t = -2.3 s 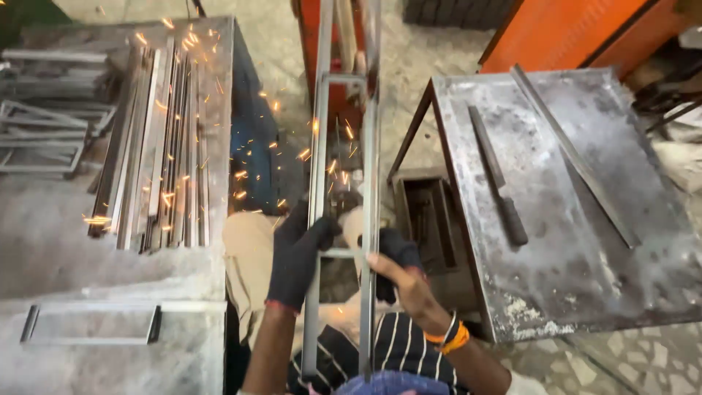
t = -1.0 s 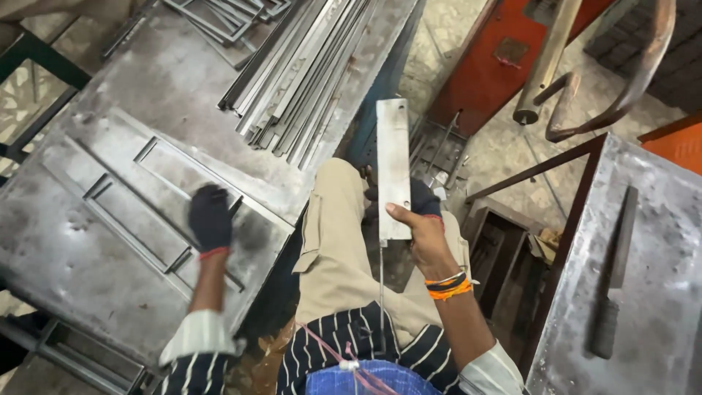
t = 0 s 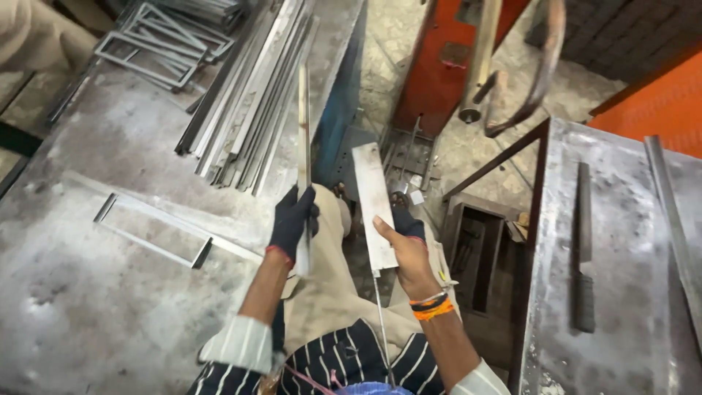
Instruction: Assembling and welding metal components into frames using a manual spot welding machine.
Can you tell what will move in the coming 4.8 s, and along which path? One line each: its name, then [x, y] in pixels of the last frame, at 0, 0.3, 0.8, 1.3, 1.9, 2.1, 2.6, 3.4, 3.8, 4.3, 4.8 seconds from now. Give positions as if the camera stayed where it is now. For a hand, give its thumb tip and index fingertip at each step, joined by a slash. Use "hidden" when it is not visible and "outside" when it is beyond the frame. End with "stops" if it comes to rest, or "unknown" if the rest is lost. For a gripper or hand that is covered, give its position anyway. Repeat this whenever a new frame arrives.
flat metal jig plate with rod: [374, 206] [371, 177] [401, 121] [378, 148] [353, 178] [351, 188] [353, 202] [356, 198] [353, 195] [367, 189] [404, 180]
long metal angle strip: [304, 165] [355, 111] [392, 117] [372, 156] [349, 186] [345, 201] [359, 224] [363, 219] [360, 218] [366, 206] [396, 196]
rectangular metal frame with long rail: hidden hidden hidden hidden hidden hidden [120, 199] [145, 198] [102, 98] [313, 147] [367, 171]
left hand: [313, 191]/[315, 192] [352, 159]/[356, 158] [390, 215]/[393, 201] [368, 146]/[370, 133] [329, 141]/[350, 152] [320, 158]/[338, 158] [243, 221]/[229, 229] [182, 197]/[189, 199] [102, 127]/[88, 101] [284, 88]/[273, 49] [348, 110]/[345, 90]
right hand: [375, 224]/[373, 212] [373, 206]/[379, 230] [402, 156]/[396, 150] [389, 196]/[380, 187] [385, 231]/[358, 242] [389, 233]/[377, 233] [385, 233]/[378, 231] [388, 226]/[375, 237] [387, 226]/[373, 243] [397, 234]/[382, 245] [424, 234]/[408, 244]

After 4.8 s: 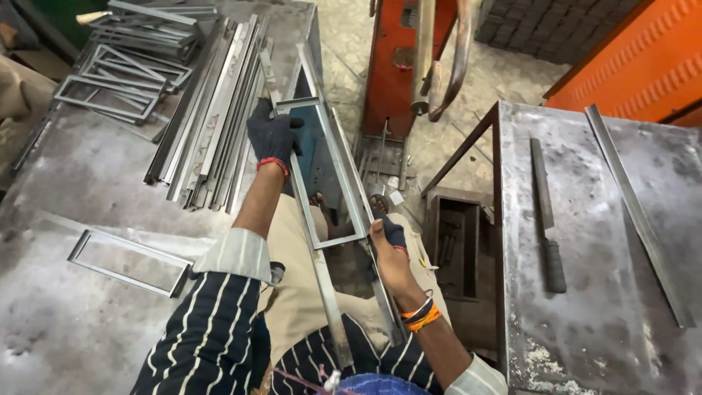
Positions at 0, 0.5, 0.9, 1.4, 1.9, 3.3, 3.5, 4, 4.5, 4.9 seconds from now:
flat metal jig plate with rod: [353, 176] [396, 160] [451, 171] [458, 142] [457, 145] [469, 65] [462, 113] [450, 188] [401, 181] [279, 189]
long metal angle strip: [348, 192] [391, 185] [440, 200] [449, 161] [448, 163] [461, 74] [454, 123] [443, 193] [392, 192] [283, 208]
rectangular metal frame with long rail: [320, 173] [364, 156] [418, 161] [429, 128] [426, 131] [443, 42] [432, 96] [420, 170] [371, 170] [255, 198]
left hand: [291, 118]/[286, 100] [346, 163]/[338, 135] [396, 178]/[385, 125] [409, 145]/[401, 95] [412, 163]/[420, 156] [426, 83]/[422, 79] [413, 130]/[414, 114] [399, 210]/[398, 181] [358, 216]/[352, 184] [255, 235]/[250, 221]
right hand: [379, 223]/[368, 237] [417, 224]/[401, 239] [458, 248]/[437, 258] [460, 214]/[432, 225] [453, 224]/[431, 246] [468, 116]/[460, 148] [463, 167]/[454, 157] [439, 265]/[426, 254] [383, 220]/[393, 240] [291, 228]/[310, 235]

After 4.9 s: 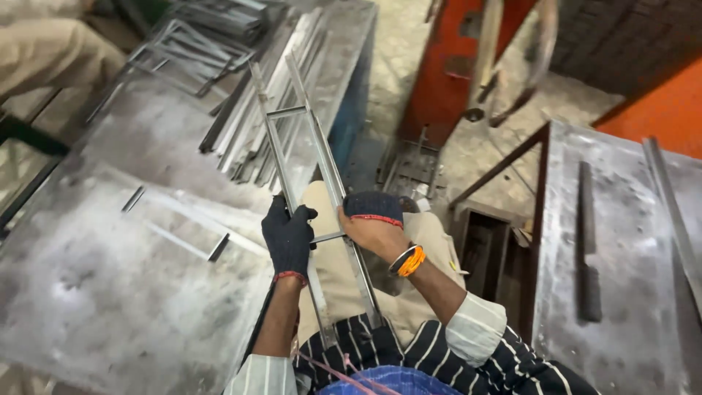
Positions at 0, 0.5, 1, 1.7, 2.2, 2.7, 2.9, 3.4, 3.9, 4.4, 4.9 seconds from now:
flat metal jig plate with rod: [331, 170] [339, 207] [366, 213] [372, 218] [368, 222] [379, 226] [382, 226] [391, 218] [375, 204] [391, 207] [411, 195]
long metal angle strip: [332, 189] [330, 191] [361, 197] [368, 207] [364, 211] [375, 215] [379, 215] [385, 208] [375, 199] [390, 196] [410, 189]
rectangular metal frame with long rail: [308, 176] [307, 191] [338, 202] [346, 206] [343, 210] [354, 212] [359, 212] [364, 205] [353, 199] [370, 196] [390, 183]
flat hand file with dark handle: [587, 241] [587, 241] [587, 241] [587, 241] [587, 241] [587, 241] [587, 241] [587, 241] [587, 241] [548, 233] [483, 194]
left hand: [305, 209]/[301, 196] [305, 234]/[290, 212] [342, 132]/[327, 103] [365, 100]/[354, 99] [359, 106]/[348, 111] [378, 113]/[368, 118] [384, 112]/[374, 116] [406, 108]/[386, 104] [405, 110]/[377, 102] [425, 115]/[398, 113] [446, 83]/[427, 103]
right hand: [338, 209]/[354, 218] [325, 171]/[325, 167] [357, 152]/[368, 155] [367, 155]/[372, 158] [364, 152]/[366, 151] [379, 162]/[380, 161] [384, 163]/[387, 160] [390, 149]/[396, 155] [476, 183]/[475, 208] [532, 243]/[542, 249] [490, 245]/[491, 243]

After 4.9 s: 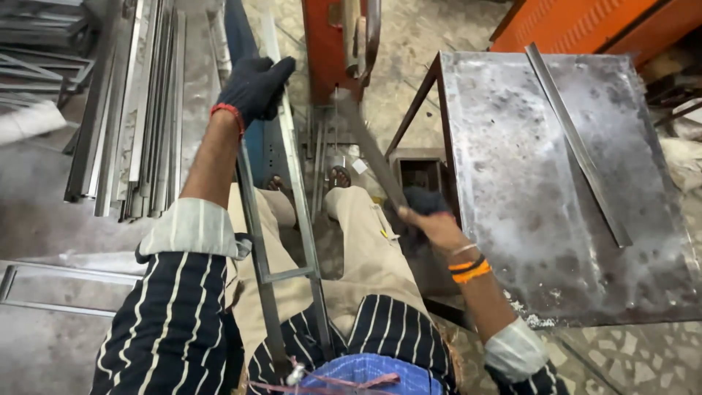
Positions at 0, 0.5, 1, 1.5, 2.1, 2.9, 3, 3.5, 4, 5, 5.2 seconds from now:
flat metal jig plate with rod: [298, 192] [302, 190] [302, 189] [304, 190] [297, 188] [291, 199] [290, 198] [293, 232] [265, 229] [245, 173] [245, 175]
long metal angle strip: [296, 187] [296, 179] [296, 178] [298, 179] [290, 178] [285, 188] [285, 187] [238, 207] [130, 295] [16, 360] [16, 360]
rectangular metal frame with long rail: [272, 187] [272, 186] [271, 185] [275, 186] [267, 181] [259, 194] [259, 193] [213, 219] [114, 318] [17, 385] [17, 385]
flat hand file with dark handle: [378, 165] [382, 154] [401, 112] [455, 179] [414, 156] [497, 173] stops
left hand: [291, 61]/[282, 87] [294, 46]/[284, 77] [292, 49]/[284, 77] [301, 46]/[291, 77] [288, 47]/[280, 78] [277, 62]/[267, 92] [281, 68]/[268, 97] [203, 101]/[186, 115] [24, 267]/[12, 284] [157, 209]/[148, 209] [156, 207]/[157, 210]
right hand: [398, 215]/[400, 211] [409, 164]/[412, 152] [427, 153]/[428, 147] [426, 148]/[433, 150] [434, 188]/[440, 184] [418, 145]/[423, 143] [353, 154]/[357, 153] [270, 158]/[282, 167] [271, 275]/[263, 236] [242, 195]/[244, 192] [248, 192]/[249, 189]

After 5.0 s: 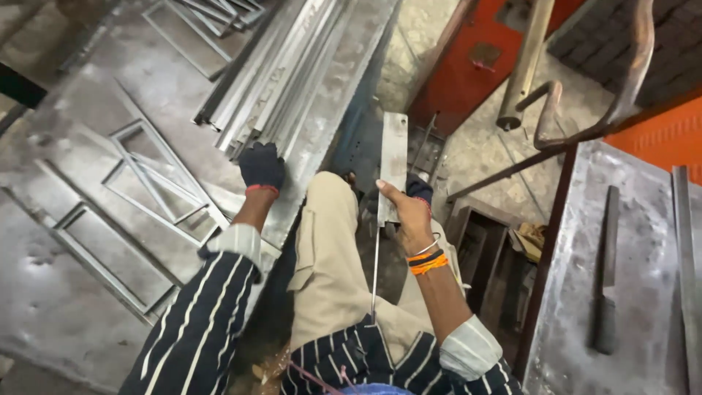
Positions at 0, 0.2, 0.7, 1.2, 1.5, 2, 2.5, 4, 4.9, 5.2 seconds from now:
flat metal jig plate with rod: [393, 168] [395, 170] [391, 187] [403, 173] [445, 128] [449, 137] [375, 167] [376, 176] [489, 202] [537, 209]
long metal angle strip: hidden hidden [323, 150] [397, 111] [435, 113] [436, 154] [364, 166] [372, 184] [475, 222] [530, 228]
rectangular metal frame with long rail: [159, 170] [159, 170] [159, 170] [159, 170] [159, 170] [159, 170] [159, 170] [218, 107] [451, 188] [517, 198]
left hand: [282, 159]/[274, 156] [277, 156]/[277, 158] [307, 183]/[321, 186] [388, 158]/[392, 167] [414, 208]/[416, 202] [424, 145]/[424, 149] [350, 119]/[366, 139] [203, 48]/[186, 21] [439, 125]/[438, 104] [514, 190]/[509, 153]
right hand: [382, 186]/[380, 183] [393, 187]/[390, 183] [390, 207]/[384, 203] [405, 208]/[404, 208] [430, 183]/[418, 170] [444, 195]/[436, 172] [406, 227]/[376, 228] [403, 232]/[386, 240] [484, 267]/[463, 262] [503, 298]/[488, 292]

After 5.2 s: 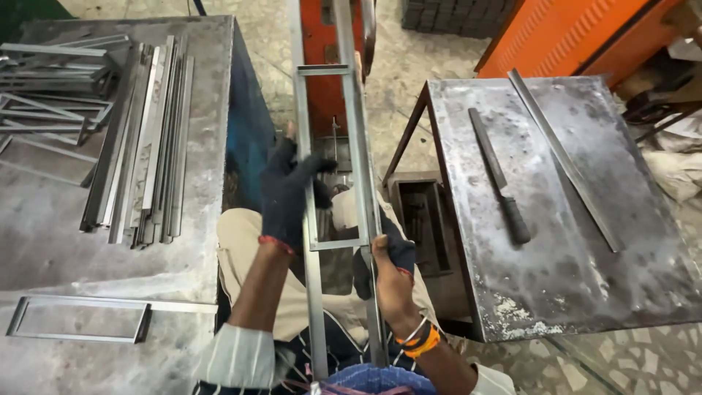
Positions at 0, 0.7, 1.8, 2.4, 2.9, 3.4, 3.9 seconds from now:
flat metal jig plate with rod: [367, 159] [379, 141] [378, 79] [374, 60] [375, 139] [377, 172] [300, 162]
long metal angle strip: [360, 176] [372, 151] [371, 89] [367, 70] [369, 149] [372, 184] [294, 163]
rectangular metal frame with long rail: [333, 158] [347, 123] [346, 60] [345, 46] [342, 129] [345, 178] [265, 155]
left hand: [315, 153]/[305, 127] [335, 134]/[310, 94] [330, 93]/[324, 69] [334, 82]/[335, 63] [327, 168]/[321, 141] [329, 220]/[325, 191] [265, 199]/[250, 173]
right hand: [378, 242]/[371, 243] [385, 203]/[369, 215] [384, 119]/[374, 140] [377, 103]/[372, 117] [385, 203]/[378, 193] [376, 261]/[367, 236] [308, 214]/[317, 213]

